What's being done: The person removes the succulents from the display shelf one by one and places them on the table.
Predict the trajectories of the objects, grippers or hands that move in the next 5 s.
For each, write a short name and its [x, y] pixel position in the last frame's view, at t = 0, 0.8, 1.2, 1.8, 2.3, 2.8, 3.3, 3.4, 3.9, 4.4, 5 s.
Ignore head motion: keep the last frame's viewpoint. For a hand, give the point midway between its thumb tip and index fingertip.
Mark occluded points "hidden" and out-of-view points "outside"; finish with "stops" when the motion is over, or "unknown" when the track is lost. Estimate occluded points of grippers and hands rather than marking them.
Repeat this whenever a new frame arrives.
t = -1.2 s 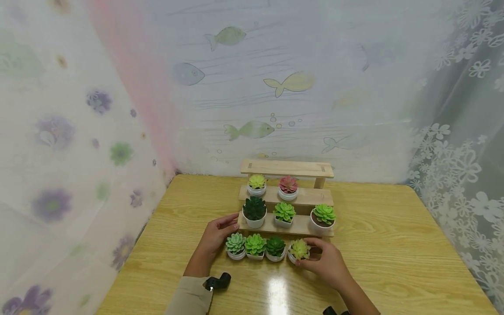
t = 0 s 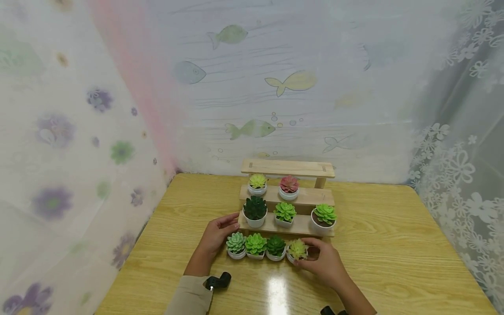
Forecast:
right hand: [294, 251] [294, 250] [298, 245] [299, 234] [298, 217] [296, 207] [297, 197] [296, 196] [292, 191] [286, 191] [284, 193]

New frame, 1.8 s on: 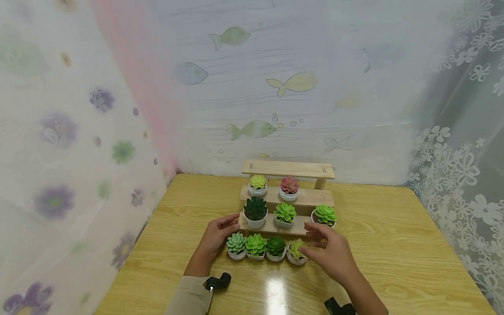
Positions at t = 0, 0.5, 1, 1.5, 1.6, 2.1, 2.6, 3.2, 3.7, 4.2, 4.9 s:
pink succulent in white pot: [289, 188] [289, 188] [289, 188] [289, 188] [289, 188] [289, 188] [290, 188] [290, 188] [289, 188] [291, 187] [300, 196]
right hand: [299, 235] [298, 218] [296, 208] [297, 198] [296, 197] [293, 192] [287, 192] [284, 194] [284, 192] [288, 189] [297, 198]

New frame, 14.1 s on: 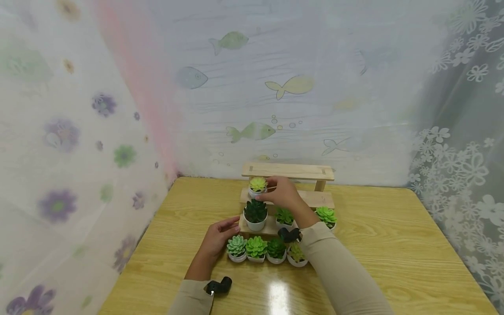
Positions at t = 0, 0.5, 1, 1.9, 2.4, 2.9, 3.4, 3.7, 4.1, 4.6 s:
pale yellow-green succulent in white pot: [257, 187] [258, 187] [258, 187] [270, 188] [276, 191] [286, 197] [297, 207] [304, 211] [308, 227] [288, 252]
right hand: [257, 188] [256, 188] [257, 187] [268, 187] [274, 190] [283, 196] [296, 207] [301, 212] [305, 227] [284, 253]

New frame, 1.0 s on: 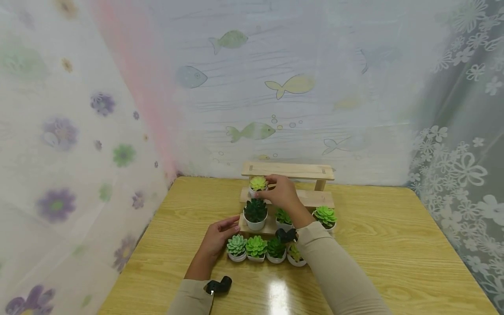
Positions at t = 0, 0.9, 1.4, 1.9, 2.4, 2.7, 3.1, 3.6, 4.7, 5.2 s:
pale yellow-green succulent in white pot: [258, 186] [270, 188] [276, 191] [286, 196] [297, 206] [303, 210] [307, 225] [287, 250] [251, 271] [247, 271]
right hand: [257, 186] [268, 186] [274, 189] [283, 196] [296, 206] [301, 211] [305, 226] [284, 252] [248, 273] [245, 273]

